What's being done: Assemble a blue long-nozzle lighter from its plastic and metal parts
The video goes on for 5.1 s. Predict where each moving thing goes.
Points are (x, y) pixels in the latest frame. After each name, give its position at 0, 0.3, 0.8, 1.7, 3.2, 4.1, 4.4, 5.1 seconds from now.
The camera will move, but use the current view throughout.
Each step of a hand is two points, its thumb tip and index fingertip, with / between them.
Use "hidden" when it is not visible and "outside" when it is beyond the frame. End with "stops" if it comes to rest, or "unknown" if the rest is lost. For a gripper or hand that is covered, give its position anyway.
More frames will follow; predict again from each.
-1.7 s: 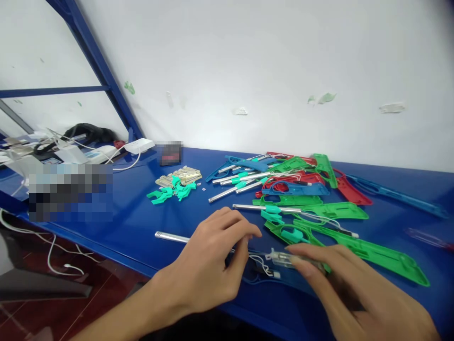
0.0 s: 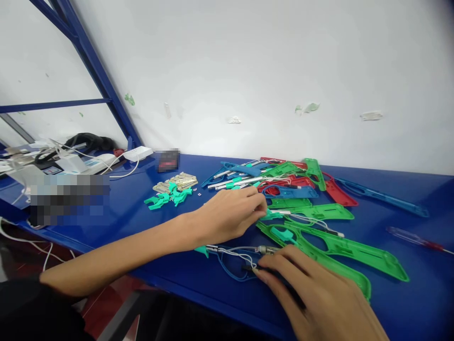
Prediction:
blue lighter casing half: (259, 268) (258, 269) (258, 271) (251, 271) (252, 272) (251, 277) (251, 278) (250, 282)
metal lighter nozzle with wires: (204, 249) (204, 249) (204, 249) (204, 249) (183, 242) (183, 245) (184, 245) (189, 246)
teal plastic trigger: (270, 216) (243, 209) (229, 258) (225, 274) (236, 264) (238, 269) (239, 268) (241, 275)
left hand: (258, 211)/(261, 217) (231, 212)/(233, 223) (215, 273)/(235, 273) (216, 258)/(231, 267) (221, 253)/(232, 258) (220, 256)/(240, 262) (223, 258)/(240, 263) (244, 284)/(248, 269)
right hand: (279, 268)/(256, 272) (279, 267)/(257, 270) (270, 269)/(254, 268) (269, 265)/(252, 268) (264, 268)/(254, 269) (275, 267)/(257, 274) (273, 271)/(257, 277) (272, 292)/(254, 284)

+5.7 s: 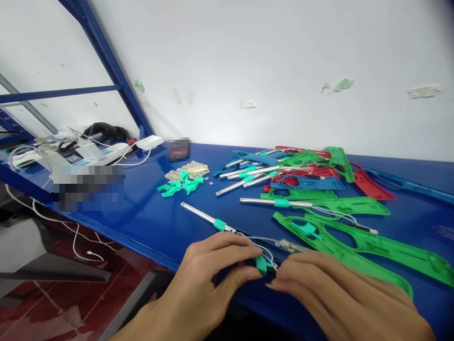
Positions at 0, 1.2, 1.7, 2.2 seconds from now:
blue lighter casing half: (271, 271) (280, 267) (277, 266) (281, 273)
metal lighter nozzle with wires: (209, 219) (209, 220) (211, 217) (218, 211)
teal plastic trigger: (262, 265) (262, 279) (261, 268) (258, 256)
left hand: (263, 267)/(271, 256) (264, 282)/(270, 282) (261, 275)/(269, 263) (243, 251)/(264, 249)
right hand: (305, 289)/(272, 283) (289, 283)/(300, 308) (287, 276)/(282, 287) (288, 268)/(278, 280)

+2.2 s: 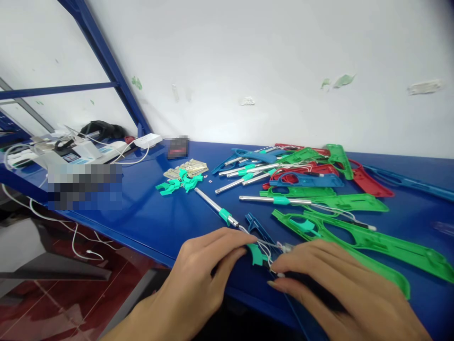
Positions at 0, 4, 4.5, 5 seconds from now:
blue lighter casing half: (279, 270) (267, 267) stops
metal lighter nozzle with wires: (217, 208) (178, 224) stops
teal plastic trigger: (257, 254) hidden (271, 262) (270, 260)
left hand: (242, 249)/(263, 247) (221, 238)/(249, 247) (247, 246)/(249, 246) (243, 239)/(248, 249)

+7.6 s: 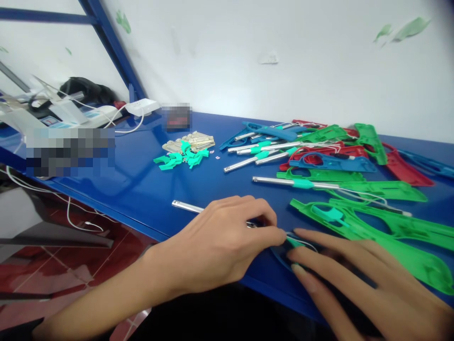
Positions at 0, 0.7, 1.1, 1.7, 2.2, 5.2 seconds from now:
blue lighter casing half: (289, 259) (302, 268) (303, 267) (316, 271) (317, 272) (313, 264)
metal lighter nozzle with wires: (197, 209) (199, 209) (200, 208) (202, 209) (204, 209) (217, 207)
teal plastic trigger: (295, 243) (300, 253) (302, 255) (307, 256) (306, 255) (313, 247)
left hand: (264, 230)/(283, 244) (281, 251)/(287, 250) (282, 250)/(287, 253) (293, 229)/(286, 243) (287, 227)/(289, 243) (278, 230)/(314, 244)
right hand: (308, 268)/(287, 253) (308, 270)/(294, 243) (307, 268)/(293, 244) (306, 270)/(306, 240) (305, 274)/(307, 239) unknown

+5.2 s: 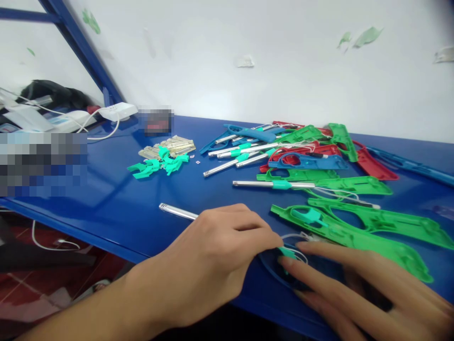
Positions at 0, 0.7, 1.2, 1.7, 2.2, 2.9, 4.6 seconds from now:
blue lighter casing half: (288, 272) (289, 272) (290, 274) (294, 280) (298, 282) (299, 285) (303, 285)
metal lighter nozzle with wires: (192, 217) (194, 217) (192, 217) (194, 220) (198, 221) (196, 222) (197, 229)
teal plastic trigger: (288, 253) (289, 254) (290, 255) (291, 262) (297, 268) stops
left hand: (255, 237)/(289, 249) (256, 238)/(270, 249) (263, 238)/(275, 246) (256, 241)/(275, 253) (265, 238)/(283, 258) (263, 238)/(287, 255) (251, 238)/(287, 258)

